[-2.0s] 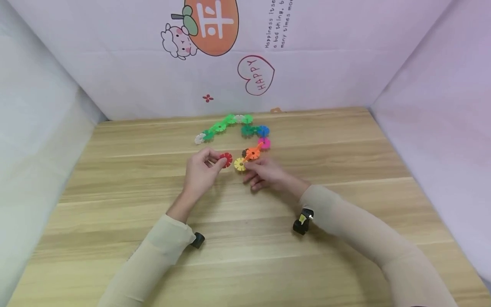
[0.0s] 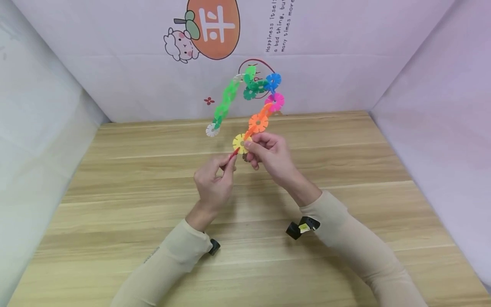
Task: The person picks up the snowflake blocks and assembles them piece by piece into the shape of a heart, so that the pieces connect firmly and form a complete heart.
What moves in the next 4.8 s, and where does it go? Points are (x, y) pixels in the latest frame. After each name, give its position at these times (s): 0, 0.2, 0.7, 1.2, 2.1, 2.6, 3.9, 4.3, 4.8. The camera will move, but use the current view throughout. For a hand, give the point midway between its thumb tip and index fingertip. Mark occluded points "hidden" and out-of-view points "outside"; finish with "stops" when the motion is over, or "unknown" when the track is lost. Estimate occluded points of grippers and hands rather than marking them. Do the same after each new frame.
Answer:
multicolored snowflake block chain: (254, 89) (254, 91) (252, 87) (262, 87) (266, 88) (263, 79) (262, 80) (259, 82) (255, 78)
red snowflake block: (234, 154) (233, 154) (247, 150) (263, 149) (269, 147) (261, 145) (254, 146) (252, 149) (260, 148)
left hand: (239, 156) (240, 155) (250, 159) (251, 163) (253, 161) (248, 161) (247, 161) (247, 162) (209, 137)
right hand: (250, 147) (250, 147) (259, 142) (274, 139) (279, 138) (274, 136) (267, 138) (264, 141) (270, 138)

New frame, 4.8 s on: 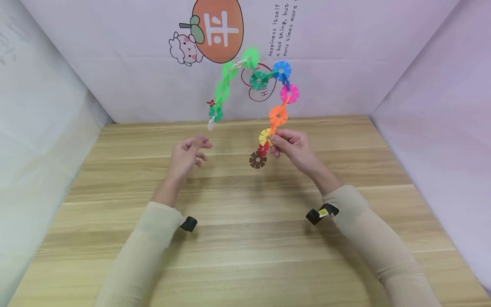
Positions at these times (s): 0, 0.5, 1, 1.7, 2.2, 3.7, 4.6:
multicolored snowflake block chain: (259, 81) (252, 88) (249, 91) (243, 82) (241, 79) (239, 78) (225, 82)
red snowflake block: (263, 149) (270, 155) (269, 156) (261, 150) (253, 146) (250, 142) (246, 140)
brown snowflake block: (258, 159) (267, 166) (266, 167) (258, 160) (247, 156) (243, 152) (241, 151)
left hand: (212, 138) (220, 139) (221, 140) (220, 135) (230, 137) (236, 135) (231, 138)
right hand: (273, 140) (279, 145) (277, 145) (266, 162) (258, 160) (252, 156) (251, 154)

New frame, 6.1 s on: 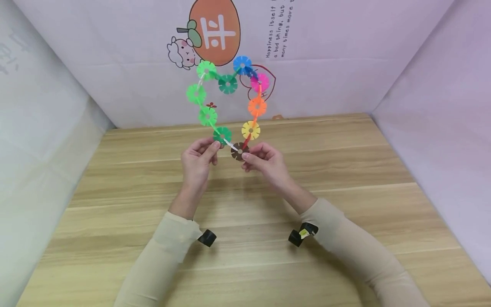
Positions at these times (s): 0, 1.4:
multicolored snowflake block chain: (228, 84) (240, 121)
red snowflake block: (246, 142) (252, 158)
brown snowflake block: (239, 151) (246, 166)
left hand: (222, 141) (234, 159)
right hand: (250, 154) (266, 151)

